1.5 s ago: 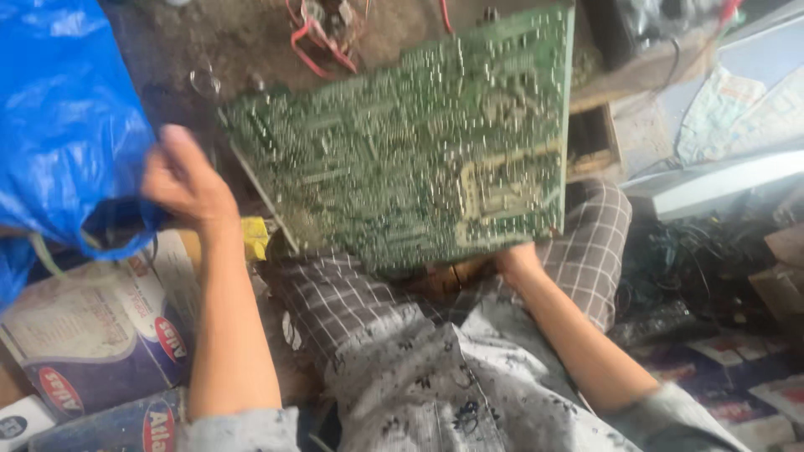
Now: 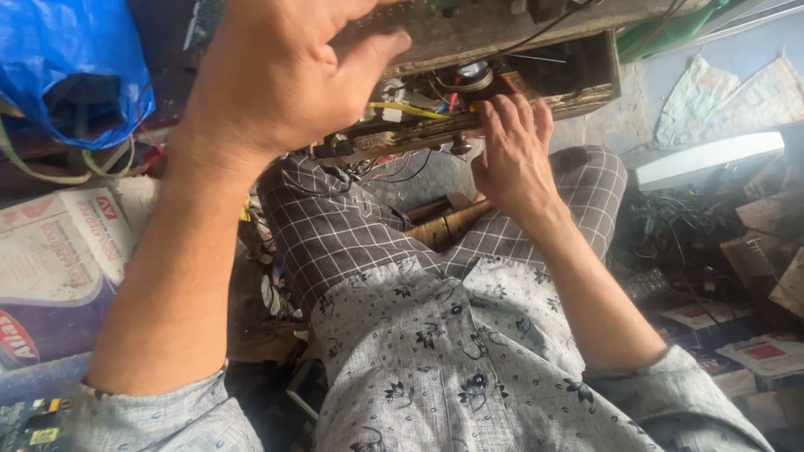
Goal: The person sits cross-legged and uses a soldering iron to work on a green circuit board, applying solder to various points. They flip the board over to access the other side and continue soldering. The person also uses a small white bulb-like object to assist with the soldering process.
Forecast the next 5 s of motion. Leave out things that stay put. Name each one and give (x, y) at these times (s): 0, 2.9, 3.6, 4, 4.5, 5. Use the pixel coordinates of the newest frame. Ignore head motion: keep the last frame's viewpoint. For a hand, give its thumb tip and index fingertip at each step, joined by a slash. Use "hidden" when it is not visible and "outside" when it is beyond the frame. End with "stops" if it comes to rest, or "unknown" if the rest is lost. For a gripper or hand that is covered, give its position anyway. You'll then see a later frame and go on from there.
wooden drawer: (465, 100) (458, 153) stops
orange-handled screwdriver: hidden (466, 199) (466, 199) (466, 199) (467, 203) (483, 212)
right hand: (480, 154)/(481, 88) (506, 132)/(530, 130) (709, 96)/(714, 99) (512, 221)/(515, 205) (475, 252)/(499, 197) (490, 241)/(518, 199)

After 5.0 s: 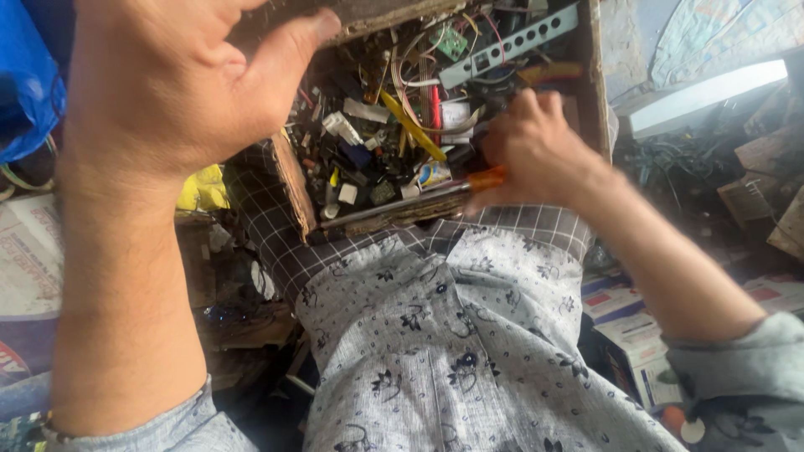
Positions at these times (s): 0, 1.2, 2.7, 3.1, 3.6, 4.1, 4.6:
large green and brown circuit board: hidden outside outside outside (324, 7) (307, 38) (307, 38)
wooden drawer: (437, 123) (437, 123) (437, 123) (437, 123) (437, 123) (437, 123) (443, 140)
orange-handled screwdriver: (467, 182) hidden (492, 113) stops
left hand: (275, 46)/(275, 24) (404, 155)/(405, 142) outside (185, 147)/(179, 169) (234, 153)/(213, 178) (304, 229)/(289, 250) (341, 231)/(356, 216)
right hand: (477, 212)/(503, 163) outside outside outside/(551, 9) (526, 30)/(537, 20) (549, 130)/(563, 141) (551, 132)/(561, 159)

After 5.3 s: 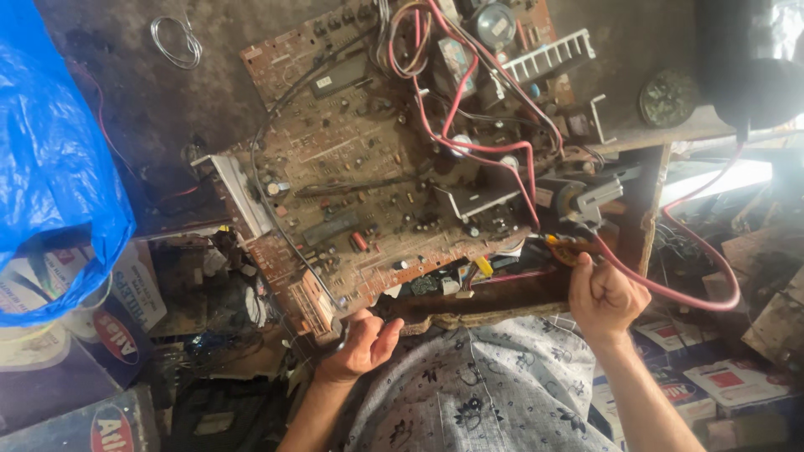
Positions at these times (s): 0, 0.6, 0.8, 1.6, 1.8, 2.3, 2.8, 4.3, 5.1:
wooden drawer: (502, 270) (503, 275) (517, 298) (508, 307) stops
orange-handled screwdriver: (548, 240) (548, 240) (548, 240) (548, 240) (548, 240) (582, 253) (554, 269) outside outside
pliers with red and yellow handles: (580, 230) (580, 230) (580, 230) (580, 230) (580, 230) (580, 230) (580, 230) (580, 230) (573, 302)
tangle of wires with small green board: (510, 217) (510, 217) (510, 217) (510, 217) (510, 217) (510, 217) (510, 217) (510, 217) (502, 262)
flat yellow tool: (484, 266) (484, 266) (484, 266) (484, 266) (484, 266) (484, 266) (484, 266) (410, 352) (420, 378)
left hand: (395, 316)/(402, 310) (383, 320)/(370, 318) (385, 313)/(372, 310) (385, 306)/(372, 310) (387, 306)/(371, 311) (385, 307)/(371, 312) (398, 301)/(380, 307) (393, 311)/(404, 301) (441, 267)/(446, 263)
right hand: (586, 251)/(605, 294) (650, 263)/(620, 277) (590, 249)/(583, 255) (488, 323)/(511, 268) (495, 277)/(499, 258) (477, 204)/(495, 206) (528, 252)/(539, 233) (568, 274)/(579, 254) (600, 276)/(613, 267)

